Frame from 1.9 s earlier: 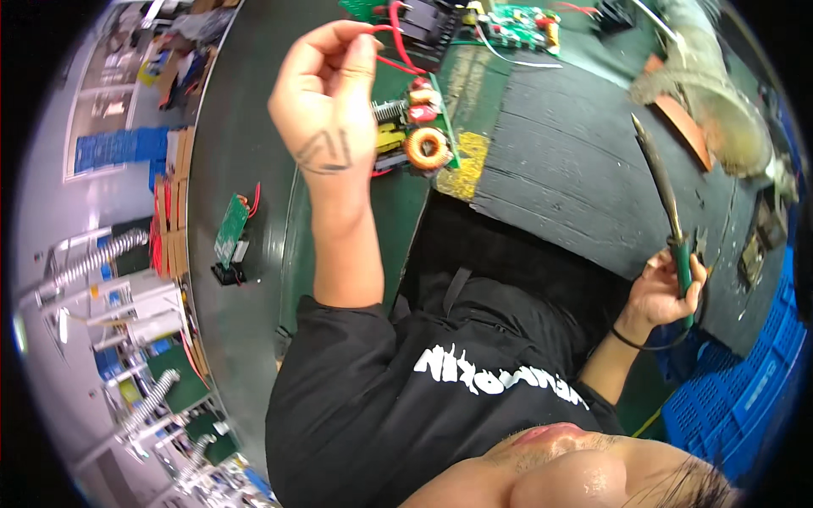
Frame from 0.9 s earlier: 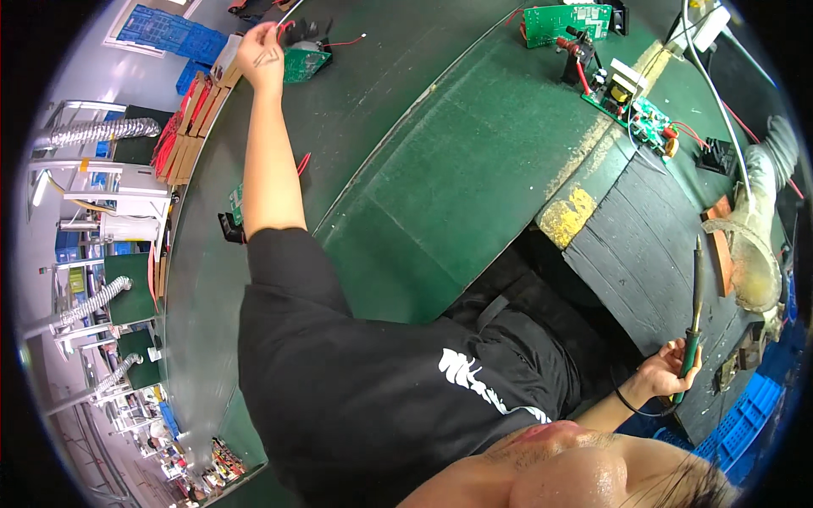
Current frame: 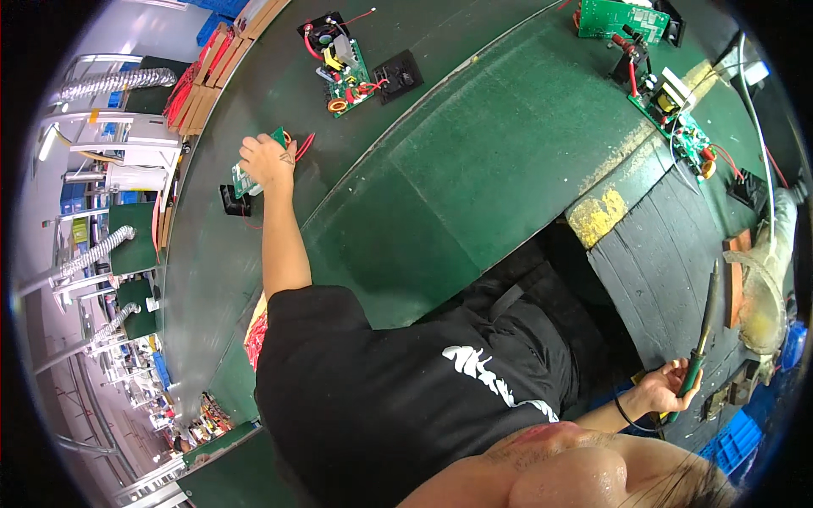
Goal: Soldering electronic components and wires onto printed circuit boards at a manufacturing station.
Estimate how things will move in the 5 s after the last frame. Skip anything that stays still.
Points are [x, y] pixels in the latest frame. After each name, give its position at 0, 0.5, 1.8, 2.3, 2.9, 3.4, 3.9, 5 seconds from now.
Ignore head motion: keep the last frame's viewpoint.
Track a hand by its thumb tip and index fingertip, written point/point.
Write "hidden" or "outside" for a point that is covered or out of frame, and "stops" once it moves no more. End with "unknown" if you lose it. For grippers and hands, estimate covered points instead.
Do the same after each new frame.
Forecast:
green-handled soldering iron: [703, 343] [697, 345] [693, 341] [690, 339] [684, 343] [687, 336] [691, 335] [695, 346]
green circuit board with fan and loose red wires: [253, 174] [235, 196] [219, 180] [454, 40] [608, 171] [620, 191] [599, 176] [599, 176]
left hand: [290, 143]/[263, 144] [273, 154]/[267, 137] [178, 164]/[179, 164] outside [629, 212]/[632, 198] [637, 251]/[651, 234] [616, 474]/[625, 468] outside/[662, 505]
right hand: [693, 392]/[700, 367] [690, 394]/[697, 369] [685, 392]/[692, 367] [684, 387]/[692, 363] [681, 391]/[687, 363] [680, 381]/[686, 358] [685, 375]/[690, 351] [691, 356]/[692, 337]

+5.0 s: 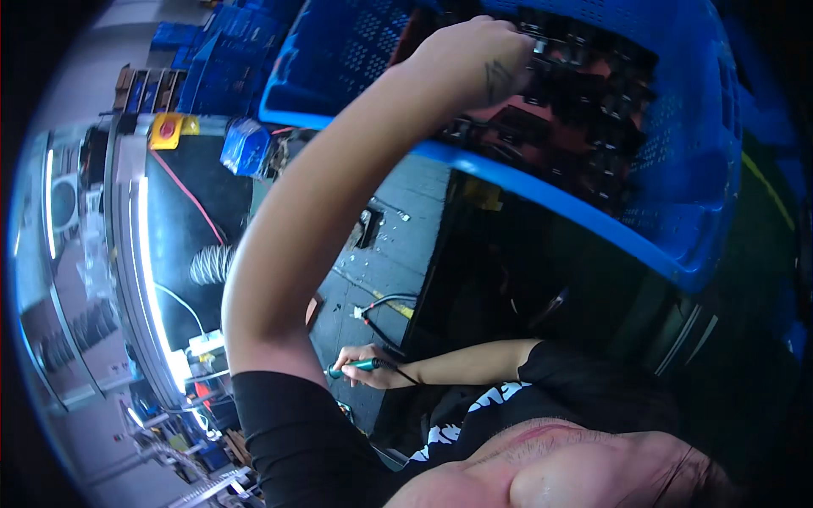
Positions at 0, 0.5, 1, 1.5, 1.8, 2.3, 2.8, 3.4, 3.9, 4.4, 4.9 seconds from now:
green-handled soldering iron: [338, 372] [358, 369] [346, 360] [345, 344] [349, 332] [350, 321] stops
black socket panel: [535, 57] [543, 74] [341, 41] [285, 419] [300, 372] [313, 356] [316, 363] [307, 360] [313, 378] stops
silver solder wire: [306, 395] [306, 395] [306, 395] [306, 395] [306, 395] [306, 395] [306, 395] [306, 395] [306, 395] [306, 395] [311, 374]
left hand: [517, 74]/[505, 67] [524, 90]/[527, 81] [295, 10]/[305, 32] [274, 415]/[256, 400] [297, 363]/[283, 357] [341, 355]/[289, 348] [329, 348]/[288, 355] [331, 346]/[279, 355] [335, 382]/[324, 377] [337, 383]/[333, 381] [313, 380]/[306, 380]
right hand: [344, 368]/[340, 370] [339, 370]/[335, 366] [350, 357]/[346, 358] [360, 334]/[354, 334] [368, 329]/[359, 323] [372, 326]/[362, 314] [373, 328]/[363, 313] [372, 327]/[363, 312] stops

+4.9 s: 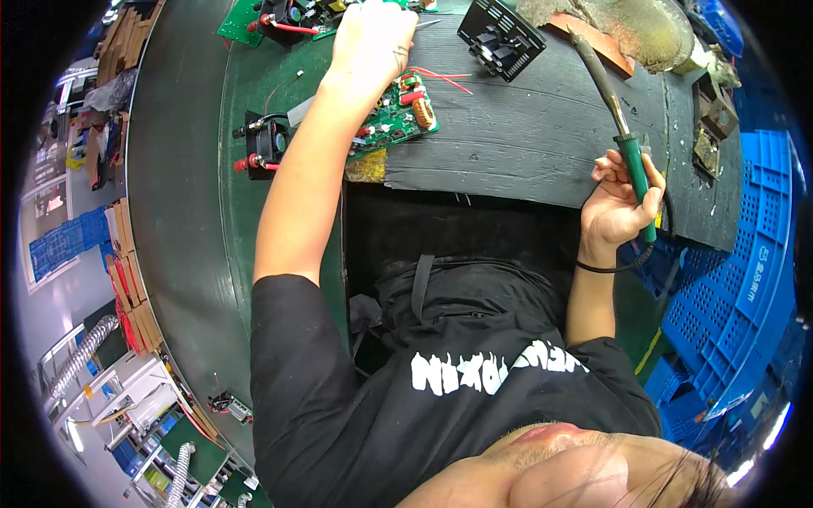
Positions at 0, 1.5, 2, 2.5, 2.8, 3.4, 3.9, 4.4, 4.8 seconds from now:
green-handled soldering iron: [624, 135] [605, 173] [604, 170] [604, 169] [604, 169] [607, 168] stops
silver solder wire: [419, 25] [470, 81] [470, 82] [470, 82] [470, 82] [468, 81] [475, 80] stops
left hand: [402, 32]/[398, 20] [464, 92]/[462, 88] [463, 93]/[462, 90] [462, 96]/[461, 90] [461, 95]/[461, 90] [462, 92]/[462, 86] [471, 89]/[464, 87] [466, 82]/[467, 71] [467, 78]/[469, 68]
right hand: [662, 193]/[643, 154] [659, 215]/[634, 184] [657, 214]/[633, 181] [657, 213]/[633, 182] [657, 212]/[632, 180] [661, 213]/[636, 182] stops

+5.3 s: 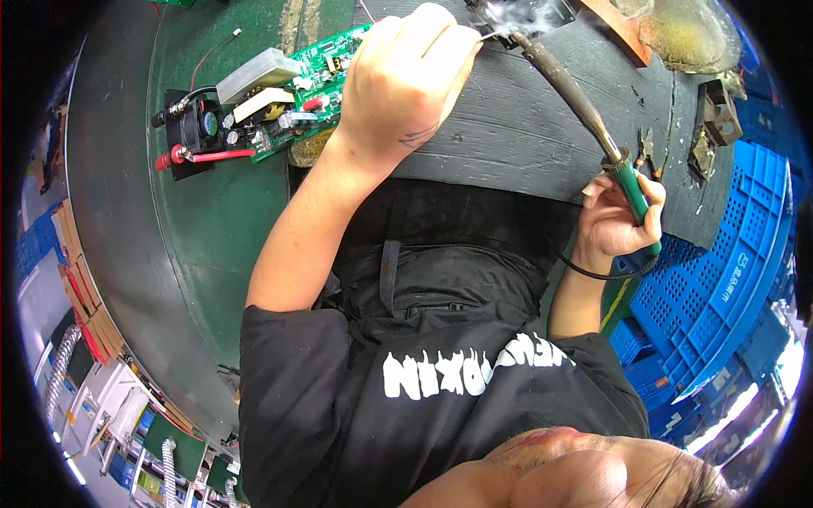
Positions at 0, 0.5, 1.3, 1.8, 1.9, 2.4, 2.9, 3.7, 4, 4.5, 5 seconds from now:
green-handled soldering iron: [614, 155] [616, 153] [621, 150] [642, 161] [667, 181] [732, 233] [735, 208] [733, 204] [729, 208] [719, 230] [704, 220]
silver solder wire: [485, 37] [468, 27] outside outside outside outside stops
left hand: [470, 41]/[473, 33] [447, 33]/[453, 21] [364, 2]/outside outside outside [352, 5]/outside [348, 8]/outside stops
right hand: [664, 216]/[642, 177] [666, 212]/[642, 173] [669, 203]/[646, 164] [680, 212]/[666, 178] [695, 238]/[689, 203] [731, 279]/[734, 248] [735, 252]/[737, 224] [733, 246]/[734, 218] [727, 244]/[727, 222] [719, 269]/[720, 243] [711, 256]/[709, 233]

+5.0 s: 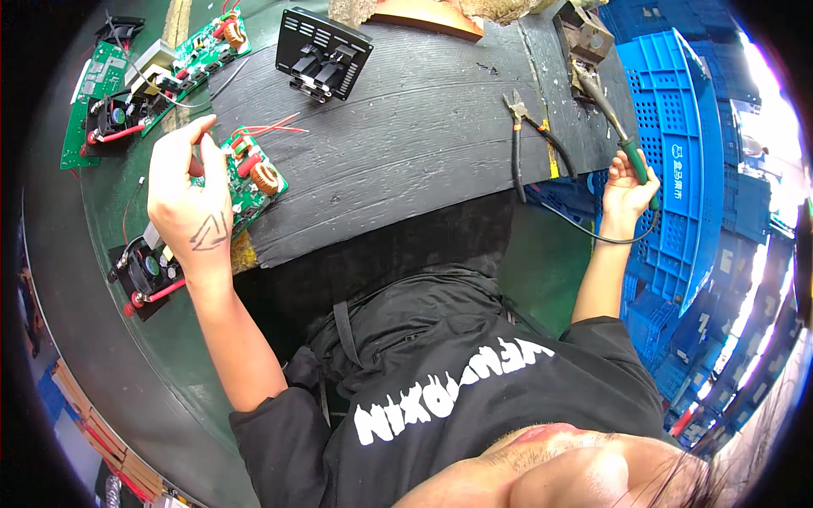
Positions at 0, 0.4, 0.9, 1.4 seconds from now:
right hand: [647, 167]/[634, 147] [649, 170]/[635, 151] [654, 177]/[638, 156] [640, 183]/[640, 165]

